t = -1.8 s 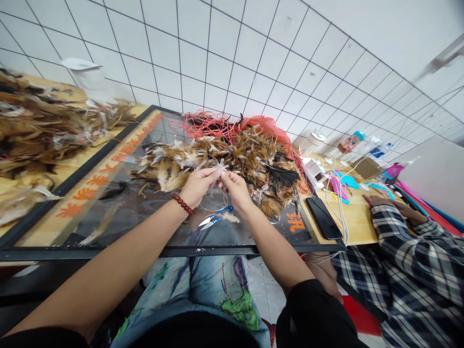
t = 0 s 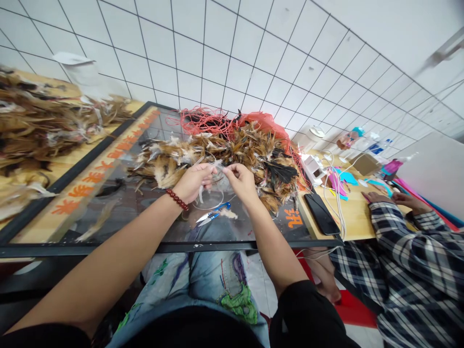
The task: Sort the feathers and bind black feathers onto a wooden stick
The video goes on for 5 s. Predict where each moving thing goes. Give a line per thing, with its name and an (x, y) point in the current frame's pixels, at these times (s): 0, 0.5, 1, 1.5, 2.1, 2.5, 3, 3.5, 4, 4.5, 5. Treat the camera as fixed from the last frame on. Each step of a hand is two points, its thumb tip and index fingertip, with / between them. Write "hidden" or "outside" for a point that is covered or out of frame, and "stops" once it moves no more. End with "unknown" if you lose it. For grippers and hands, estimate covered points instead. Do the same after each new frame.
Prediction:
white feather bundle with thin string: (215, 174) (205, 170) (202, 171) (209, 173) (210, 177) (218, 178) (218, 179) (219, 175) (220, 182) (204, 171) (200, 170)
left hand: (219, 167)/(215, 173) (207, 159)/(207, 165) (203, 158)/(204, 163) (211, 161)/(213, 166) (210, 165)/(213, 168) (221, 168)/(220, 174) (226, 170)/(226, 179) (225, 169)/(220, 178) (229, 180)/(227, 180) (213, 160)/(210, 169) (206, 158)/(205, 167)
right hand: (222, 172)/(224, 175) (222, 174)/(223, 177) (226, 168)/(229, 163) (212, 175)/(215, 179) (212, 175)/(211, 170) (223, 168)/(223, 169) (225, 167)/(225, 167) (219, 170)/(218, 167) (222, 169)/(220, 175) (243, 159)/(237, 157) (228, 168)/(227, 170)

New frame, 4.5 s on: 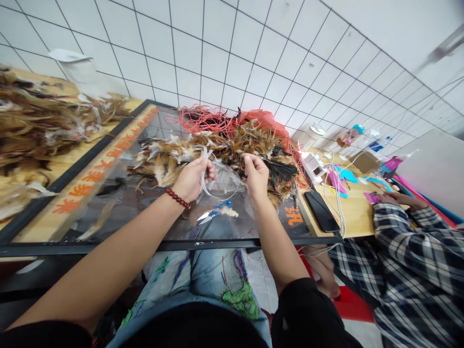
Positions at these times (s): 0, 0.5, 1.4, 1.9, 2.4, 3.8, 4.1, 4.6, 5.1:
white feather bundle with thin string: (204, 169) (200, 169) (193, 167) (207, 170) (206, 171) (202, 171) (202, 169) (195, 167) (206, 170)
left hand: (213, 159)/(211, 168) (207, 156)/(206, 165) (196, 149)/(196, 157) (213, 162)/(214, 169) (214, 161)/(214, 169) (208, 158)/(207, 168) (208, 157)/(207, 167) (199, 154)/(199, 162) (216, 159)/(214, 166)
right hand: (244, 157)/(237, 156) (228, 167)/(228, 169) (217, 174)/(219, 178) (223, 161)/(220, 160) (217, 164)/(218, 170) (210, 169)/(215, 170) (212, 174)/(213, 176) (212, 198)/(214, 200) (212, 167)/(215, 169)

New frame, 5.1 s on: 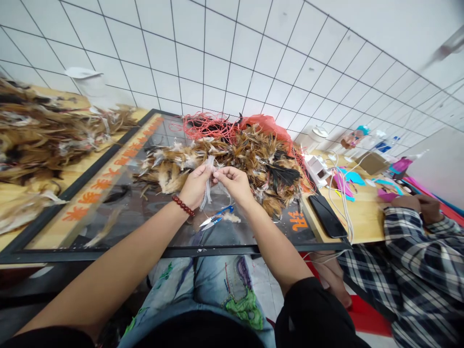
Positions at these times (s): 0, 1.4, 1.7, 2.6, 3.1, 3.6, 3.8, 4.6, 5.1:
white feather bundle with thin string: (208, 176) (221, 183) (214, 179) (209, 175) (211, 175) (198, 170) (204, 175) (189, 166) (189, 171)
left hand: (217, 164)/(216, 172) (227, 178)/(228, 183) (221, 171)/(218, 178) (217, 166)/(216, 172) (219, 168)/(218, 172) (202, 158)/(202, 163) (207, 161)/(208, 166) (188, 156)/(191, 158) (193, 157)/(193, 160)
right hand: (213, 173)/(217, 175) (222, 169)/(224, 174) (231, 164)/(231, 167) (219, 173)/(221, 172) (214, 175)/(217, 178) (215, 175)/(218, 173) (209, 181)/(211, 179) (226, 171)/(228, 175) (217, 190)/(214, 188)

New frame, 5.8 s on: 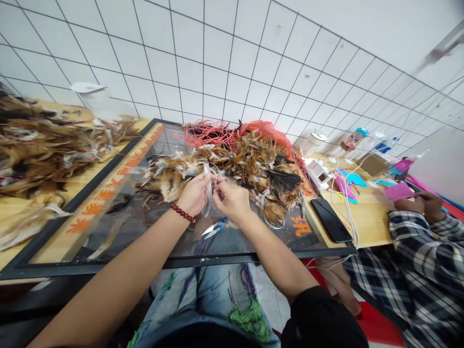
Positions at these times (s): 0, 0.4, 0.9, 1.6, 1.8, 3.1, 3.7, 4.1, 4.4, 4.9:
white feather bundle with thin string: (208, 185) (207, 182) (218, 185) (219, 190) (222, 195) (218, 192) (217, 192) (217, 191) (208, 190) (212, 190)
left hand: (215, 174)/(214, 178) (215, 172)/(213, 179) (224, 179)/(221, 186) (227, 186)/(222, 192) (228, 189)/(228, 190) (230, 188)/(229, 192) (229, 185)/(228, 191) (229, 185)/(228, 191) (218, 177)/(217, 184) (223, 178)/(223, 183)
right hand: (216, 191)/(216, 194) (217, 182)/(220, 178) (222, 179)/(223, 181) (221, 181)/(220, 183) (223, 180)/(224, 183) (226, 174)/(221, 177) (227, 174)/(225, 173) (226, 176)/(227, 176) (244, 168)/(243, 173) (219, 181)/(221, 182)

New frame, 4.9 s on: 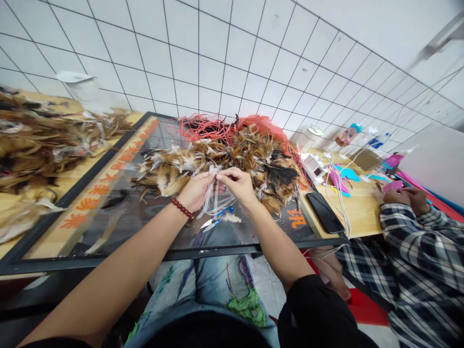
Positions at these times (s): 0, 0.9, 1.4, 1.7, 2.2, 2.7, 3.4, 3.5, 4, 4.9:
right hand: (218, 175)/(219, 176) (223, 170)/(222, 170) (228, 168)/(231, 172) (224, 169)/(226, 171) (225, 169)/(226, 171) (222, 170)/(226, 177) (239, 198)/(234, 202) (236, 188)/(231, 191) (222, 178)/(222, 179) (229, 171)/(226, 165)

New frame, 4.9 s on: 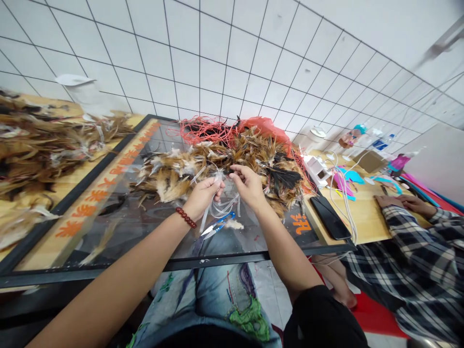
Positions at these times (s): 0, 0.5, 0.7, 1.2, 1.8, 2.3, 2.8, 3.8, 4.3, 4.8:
white feather bundle with thin string: (217, 189) (219, 195) (219, 193) (219, 191) (214, 184) (199, 178) (213, 185) (219, 187) (218, 190) (208, 183)
left hand: (226, 182)/(224, 188) (231, 190)/(230, 194) (231, 186)/(229, 191) (230, 184)/(228, 190) (222, 175)/(219, 183) (209, 167)/(206, 175) (221, 174)/(219, 181) (227, 181)/(223, 190) (230, 183)/(226, 192) (216, 171)/(217, 176)
right hand: (230, 176)/(227, 169) (225, 180)/(225, 184) (225, 177)/(226, 182) (224, 178)/(222, 179) (233, 176)/(233, 179) (244, 201)/(243, 206) (213, 171)/(218, 176) (220, 179)/(219, 174) (224, 177)/(224, 177) (218, 180)/(222, 182)

